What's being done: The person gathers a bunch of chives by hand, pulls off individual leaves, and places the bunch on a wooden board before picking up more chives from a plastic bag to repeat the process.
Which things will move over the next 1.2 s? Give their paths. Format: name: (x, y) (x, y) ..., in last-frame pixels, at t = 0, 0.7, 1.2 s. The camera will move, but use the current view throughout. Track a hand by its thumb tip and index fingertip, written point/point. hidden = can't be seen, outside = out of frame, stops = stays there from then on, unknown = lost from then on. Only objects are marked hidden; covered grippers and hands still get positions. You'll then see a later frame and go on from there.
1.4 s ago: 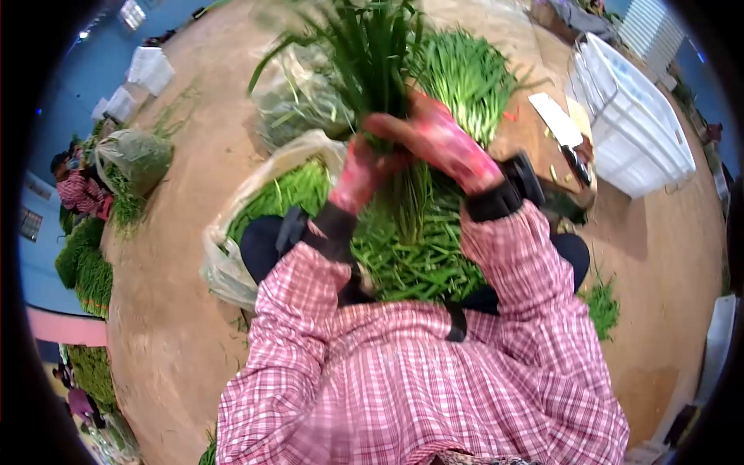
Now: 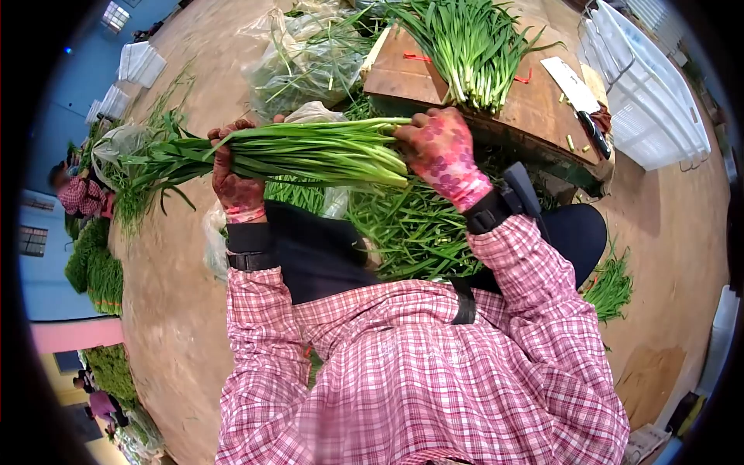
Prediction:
right hand: (416, 143)/(413, 137) (400, 140)/(403, 132) (401, 143)/(405, 143)

